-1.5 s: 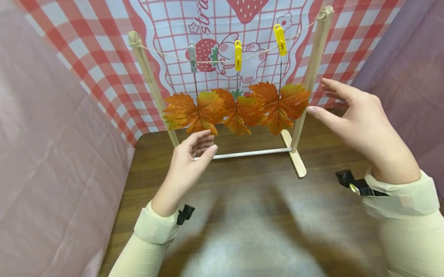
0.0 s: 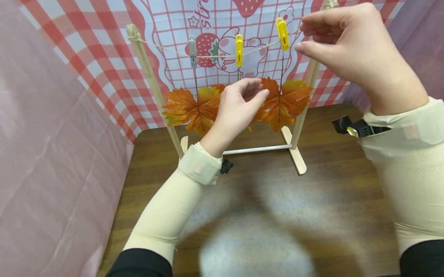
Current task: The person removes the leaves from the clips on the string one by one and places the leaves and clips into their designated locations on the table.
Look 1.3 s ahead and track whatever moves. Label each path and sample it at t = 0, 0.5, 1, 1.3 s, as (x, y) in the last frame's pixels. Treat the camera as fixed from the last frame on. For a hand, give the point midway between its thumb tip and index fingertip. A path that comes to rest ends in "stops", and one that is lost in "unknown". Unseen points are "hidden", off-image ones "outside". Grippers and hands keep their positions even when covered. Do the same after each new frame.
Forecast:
left hand: (269, 87) (276, 77) (285, 69) (288, 66)
right hand: (302, 39) (295, 27) (285, 22) (282, 23)

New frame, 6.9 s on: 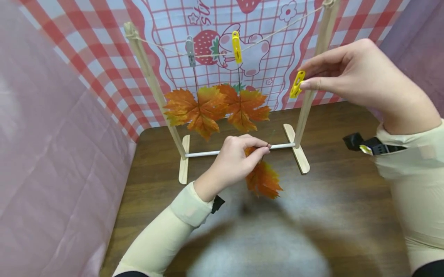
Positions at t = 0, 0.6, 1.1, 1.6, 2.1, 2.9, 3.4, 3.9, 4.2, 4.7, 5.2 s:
orange maple leaf: (262, 177) (239, 184) (219, 193) (210, 203) (202, 212) (200, 218) stops
yellow clothespin: (298, 84) (288, 107) (282, 121) (277, 131) (275, 142) (273, 154) (270, 156) (272, 160) (271, 160) (272, 162) (273, 163)
left hand: (273, 149) (248, 156) (232, 160) (224, 167) (220, 176) (218, 182) stops
right hand: (306, 81) (295, 102) (289, 118) (284, 131) (283, 141) (281, 152) (279, 156) (281, 159) (280, 162) (281, 163) (281, 166)

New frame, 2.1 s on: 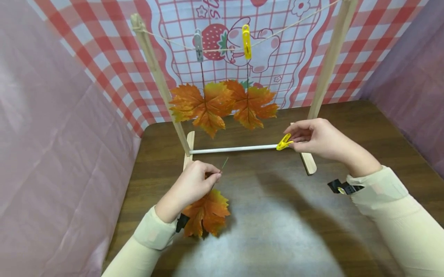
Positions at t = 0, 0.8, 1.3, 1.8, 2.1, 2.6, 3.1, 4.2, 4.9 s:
yellow clothespin: (284, 142) (281, 154) (277, 156) (279, 160) (277, 160) (279, 162) stops
left hand: (226, 175) (223, 181) (223, 183) (224, 183) (224, 183) (224, 182) (225, 182) (225, 161) (226, 145)
right hand: (291, 141) (288, 152) (286, 156) (288, 160) (287, 162) (288, 163) (288, 166) (287, 147) (290, 131)

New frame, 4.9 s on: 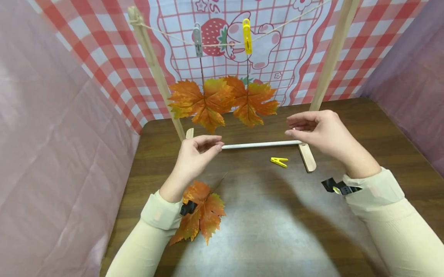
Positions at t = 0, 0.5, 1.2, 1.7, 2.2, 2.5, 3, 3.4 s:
left hand: (226, 143) (224, 134) (226, 126) (234, 111) (242, 91) (244, 83) (249, 69) (252, 67)
right hand: (290, 129) (290, 119) (284, 90) (280, 70) (275, 47) (270, 35) (263, 27) (254, 27)

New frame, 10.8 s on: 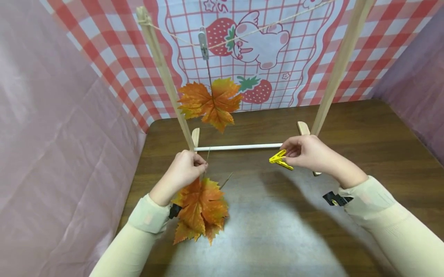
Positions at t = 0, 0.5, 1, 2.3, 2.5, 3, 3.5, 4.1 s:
yellow clothespin: (277, 157) (279, 162) (280, 167) (284, 173) stops
left hand: (212, 166) (212, 169) (213, 174) (218, 179) (217, 179) (219, 171) (218, 159) (217, 151)
right hand: (286, 156) (286, 161) (290, 168) (292, 175) (292, 176) (294, 170) (292, 162) (289, 151)

